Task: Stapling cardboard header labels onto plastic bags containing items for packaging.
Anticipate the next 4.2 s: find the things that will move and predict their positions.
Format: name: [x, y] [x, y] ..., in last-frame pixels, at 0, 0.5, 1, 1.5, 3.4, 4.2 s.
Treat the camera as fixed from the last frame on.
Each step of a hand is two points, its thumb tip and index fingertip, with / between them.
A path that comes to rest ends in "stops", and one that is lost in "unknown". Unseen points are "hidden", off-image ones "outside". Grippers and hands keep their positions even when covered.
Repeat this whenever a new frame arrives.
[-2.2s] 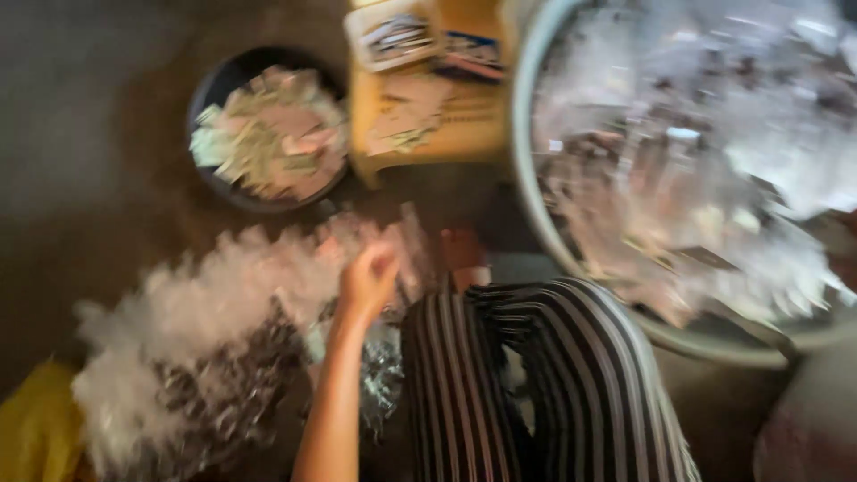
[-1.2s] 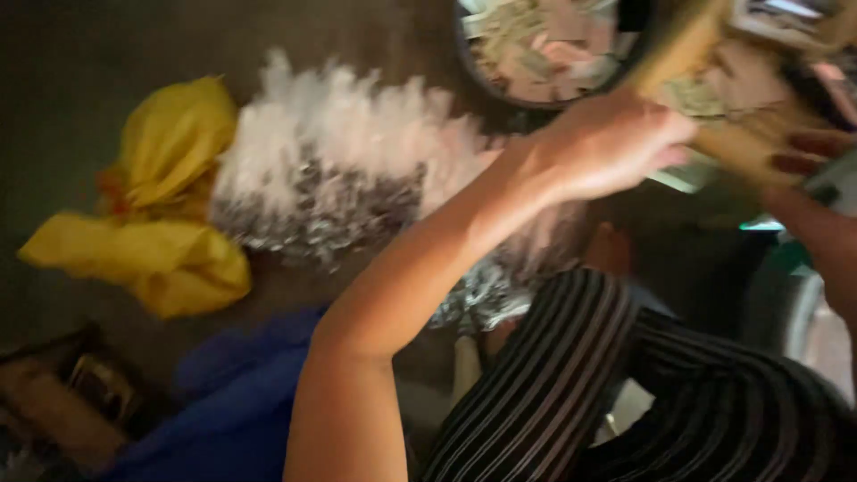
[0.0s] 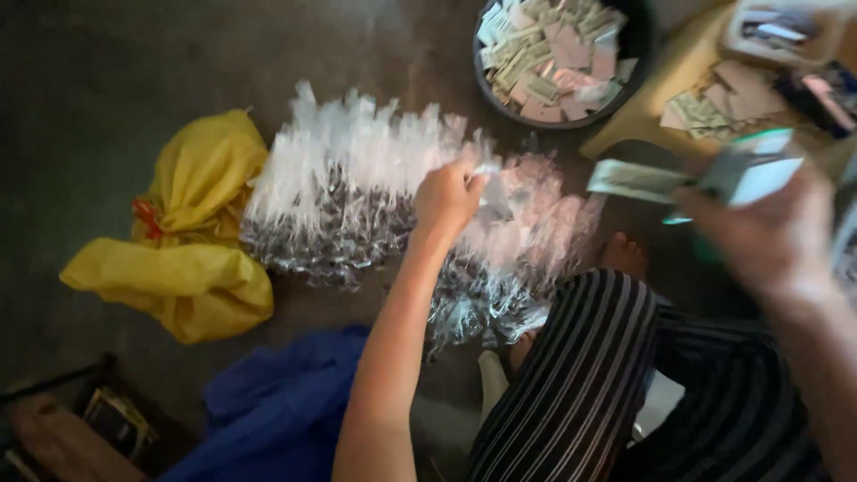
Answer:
green and white stapler: [743, 181] [766, 136] [800, 215] [793, 195] hidden outside
cardboard header label: [640, 182] [598, 135] [635, 232] [662, 212] hidden [700, 204]
clear plastic bag of items: [490, 194] [638, 193] [648, 243] [634, 251] hidden [698, 275]
clear plastic bag of items: hidden hidden hidden hidden [470, 152] [684, 243]
left hand: [485, 176]/[472, 179] [637, 243]/[593, 196] [704, 237]/[702, 153] [639, 237]/[650, 223] [467, 172]/[461, 171] [698, 287]/[654, 170]
right hand: [686, 193]/[708, 178] [674, 156]/[722, 121] [691, 245]/[727, 203] [690, 224]/[728, 183] unknown

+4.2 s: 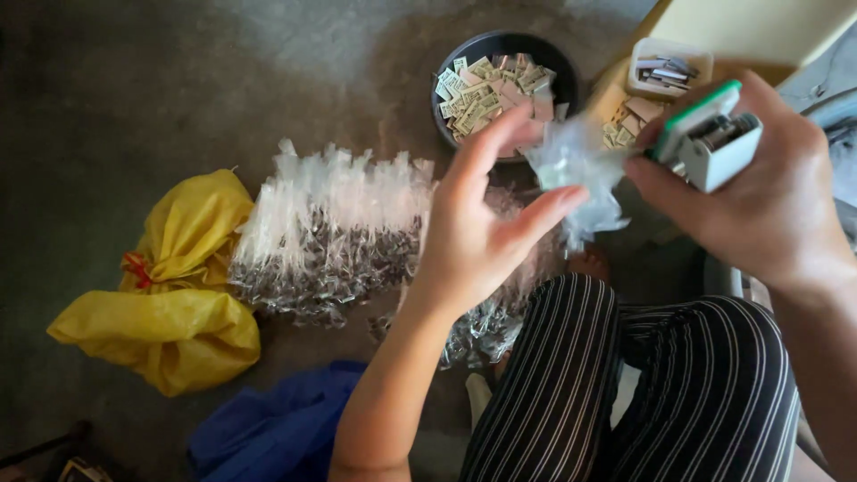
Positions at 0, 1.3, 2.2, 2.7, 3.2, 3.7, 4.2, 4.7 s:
green and white stapler: [707, 138] [618, 128] [633, 168] [662, 190] [685, 208] [665, 198] [718, 220] [679, 143]
cardboard header label: [583, 158] [572, 206] [562, 179] [596, 183] [623, 185] [573, 195] [609, 210] [567, 122]
clear plastic bag of items: [592, 208] [582, 245] [557, 225] [578, 217] [593, 210] [564, 228] [606, 235] [553, 145]
clear plastic bag of items: [562, 167] [582, 245] [557, 225] [578, 217] [593, 210] [564, 228] [606, 235] hidden
clear plastic bag of items: hidden hidden hidden [415, 222] [434, 192] [518, 83] [587, 67] [601, 135]
left hand: [576, 194]/[537, 125] [580, 210]/[563, 198] [551, 203]/[551, 181] [417, 231]/[415, 228] [437, 217]/[424, 219] [494, 97]/[445, 99] [561, 122]/[542, 99] [607, 223]/[569, 204]
right hand: [634, 167]/[668, 120] [590, 108]/[605, 147] [590, 196]/[595, 161] unknown

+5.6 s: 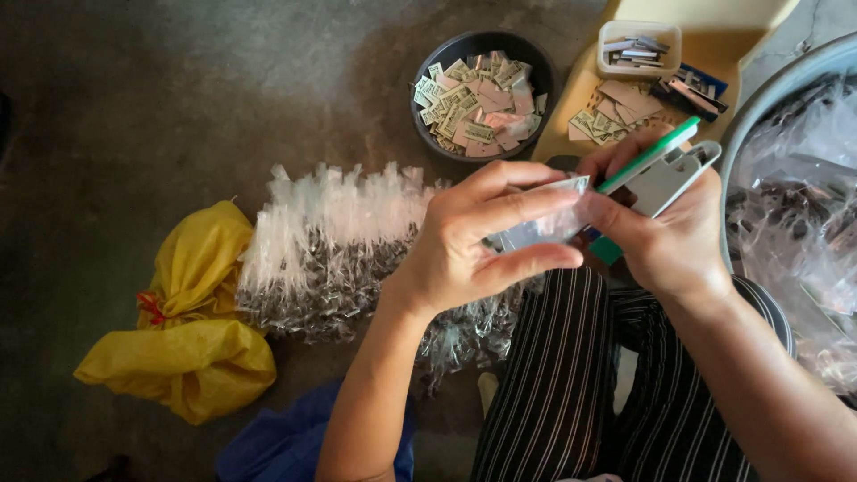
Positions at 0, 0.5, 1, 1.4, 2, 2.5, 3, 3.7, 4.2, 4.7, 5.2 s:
green and white stapler: [653, 174] [687, 141] [619, 107] [617, 148] [586, 140] [608, 158] [559, 189] [517, 198] [519, 187] [529, 226] [541, 288]
cardboard header label: [552, 194] [519, 199] [540, 199] [532, 194] [518, 212] [452, 259] hidden hidden hidden hidden hidden
clear plastic bag of items: [538, 230] [535, 250] [562, 246] [545, 234] [537, 260] [465, 285] hidden hidden hidden hidden hidden
clear plastic bag of items: [538, 230] [541, 257] [562, 246] [545, 234] [537, 260] hidden hidden hidden hidden hidden hidden
strip of staples: hidden hidden hidden hidden hidden hidden hidden hidden [609, 78] [660, 87] [586, 259]
left hand: [569, 262]/[576, 201] [529, 197]/[522, 187] [555, 204]/[545, 190] [529, 197]/[523, 190] [524, 226]/[516, 217] [441, 264]/[428, 254] [518, 213]/[530, 199] [524, 168]/[525, 173] [529, 155]/[531, 174] [546, 201]/[539, 188] [574, 274]/[567, 235]
right hand: [582, 200]/[611, 172] [606, 142]/[641, 120] [588, 86]/[590, 116] [579, 142]/[567, 122] [574, 113]/[577, 143] [612, 123]/[595, 139] [557, 196]/[560, 168] [614, 80]/[605, 72] [609, 71]/[606, 73] [667, 78]/[675, 81] [623, 270]/[597, 254]

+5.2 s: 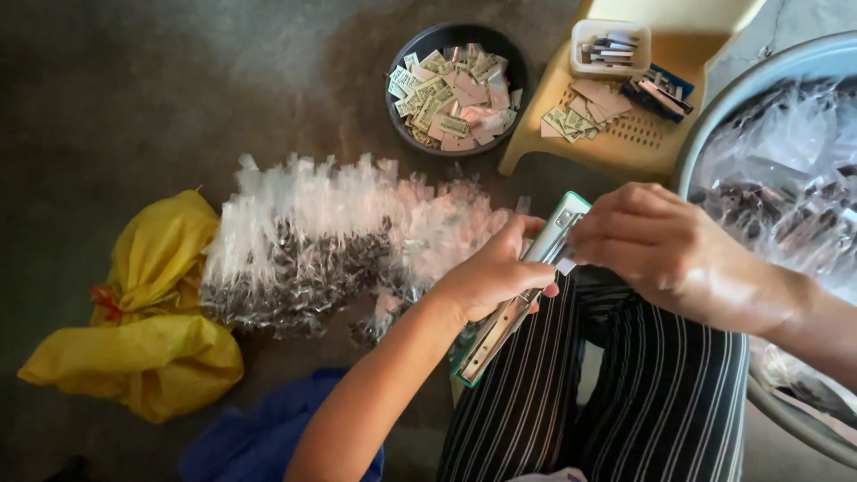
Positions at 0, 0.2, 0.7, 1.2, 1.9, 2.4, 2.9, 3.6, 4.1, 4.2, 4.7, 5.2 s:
green and white stapler: [522, 287] [523, 299] [519, 305] [517, 308] [517, 310] [516, 314] [522, 306] [517, 295] [522, 295] [520, 293] [527, 306] [534, 291]
strip of staples: [568, 260] [567, 271] [560, 275] [558, 277] [556, 279] [549, 278] [544, 265] [533, 261] [537, 261] [534, 261] [560, 266] [560, 252]
left hand: [555, 274]/[549, 233] [559, 288]/[563, 248] [554, 288]/[563, 251] [552, 291]/[564, 257] [552, 295]/[566, 261] [549, 300]/[562, 264] [561, 286]/[557, 242] [543, 278]/[541, 230] [545, 284]/[551, 224] [545, 283]/[550, 224] [548, 296]/[569, 246] [550, 290]/[564, 228]
right hand: [605, 271]/[578, 254] [599, 277]/[576, 265] [594, 286]/[570, 274] [594, 286]/[566, 272] [594, 289]/[567, 276] [585, 295]/[553, 269] [551, 284]/[545, 261] [541, 279]/[533, 247] [560, 255]/[555, 237] [554, 257]/[549, 234] [581, 274]/[560, 258] [581, 242]/[574, 215]

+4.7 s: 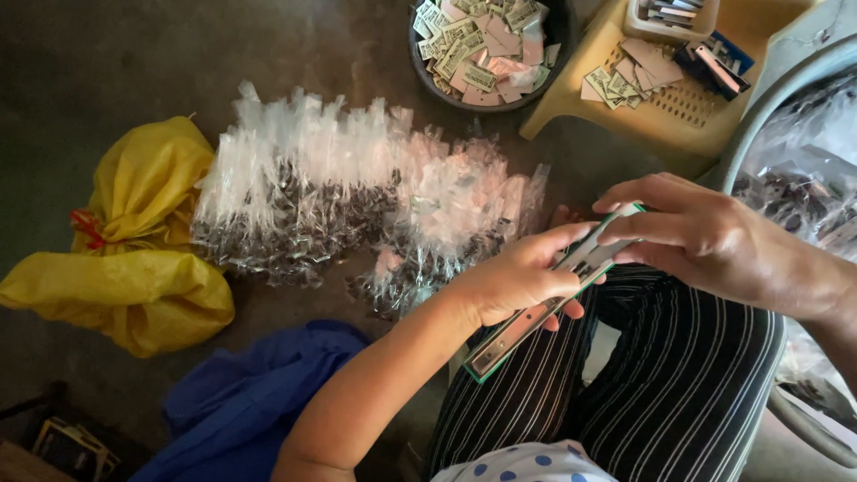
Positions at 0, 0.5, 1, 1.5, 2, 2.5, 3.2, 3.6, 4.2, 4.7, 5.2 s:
green and white stapler: [556, 291] [567, 275] [638, 175] [696, 181] [671, 164] [682, 108] [768, 138] [813, 131] [748, 63] [820, 68] [687, 86]
cardboard header label: hidden hidden hidden hidden [435, 206] [558, 136] [640, 159] [600, 162] [640, 163] [627, 147] [621, 165]
clear plastic bag of items: hidden hidden hidden hidden [444, 237] [564, 188] [628, 209] [608, 225] [629, 213] [616, 204] [626, 211]
left hand: [580, 282]/[605, 229] [584, 276]/[604, 208] [607, 178]/[618, 110] [422, 211]/[391, 197] [416, 206]/[411, 198] [564, 144]/[558, 115] [664, 226]/[689, 169] [626, 178]/[615, 152] [625, 175]/[608, 155] [596, 159]/[582, 155] [618, 172]/[603, 167]
right hand: [626, 263]/[605, 244] [633, 229]/[631, 198] [679, 139]/[586, 148] [725, 152]/[710, 152] [681, 143]/[686, 124] [605, 144]/[640, 104] [669, 169]/[720, 127] [705, 143]/[754, 119] [732, 23]/[707, 70] outside/[795, 39] [703, 48]/[681, 79]

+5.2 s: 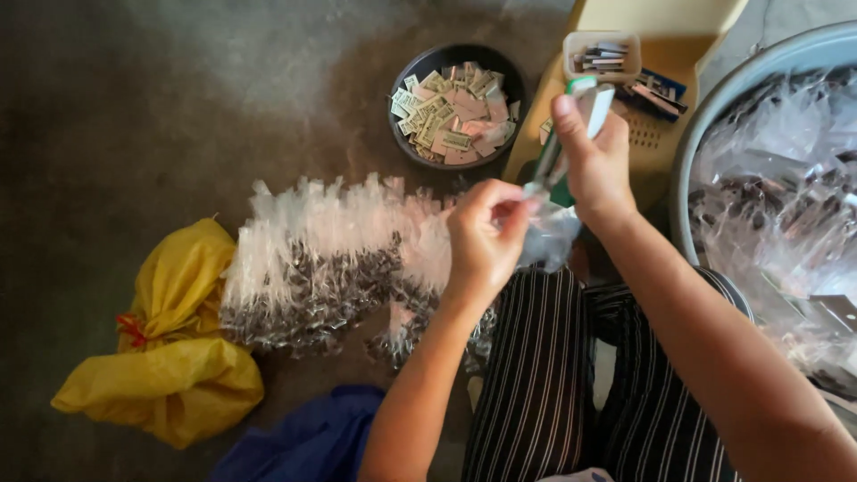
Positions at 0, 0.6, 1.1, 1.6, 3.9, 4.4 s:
green and white stapler: [573, 131] [605, 166] [580, 179] [600, 168] hidden hidden
cardboard header label: [536, 198] [531, 173] [530, 166] [548, 182] hidden hidden
clear plastic bag of items: [549, 234] [526, 221] [528, 194] [512, 241] hidden hidden
left hand: [536, 204]/[522, 202] [511, 187]/[492, 185] [552, 201]/[495, 144] [519, 189]/[515, 164] [444, 169]/[443, 156] [445, 182]/[437, 175]
right hand: [571, 103]/[571, 127] [567, 193]/[573, 169] [548, 196]/[573, 174] [565, 193]/[583, 163] unknown

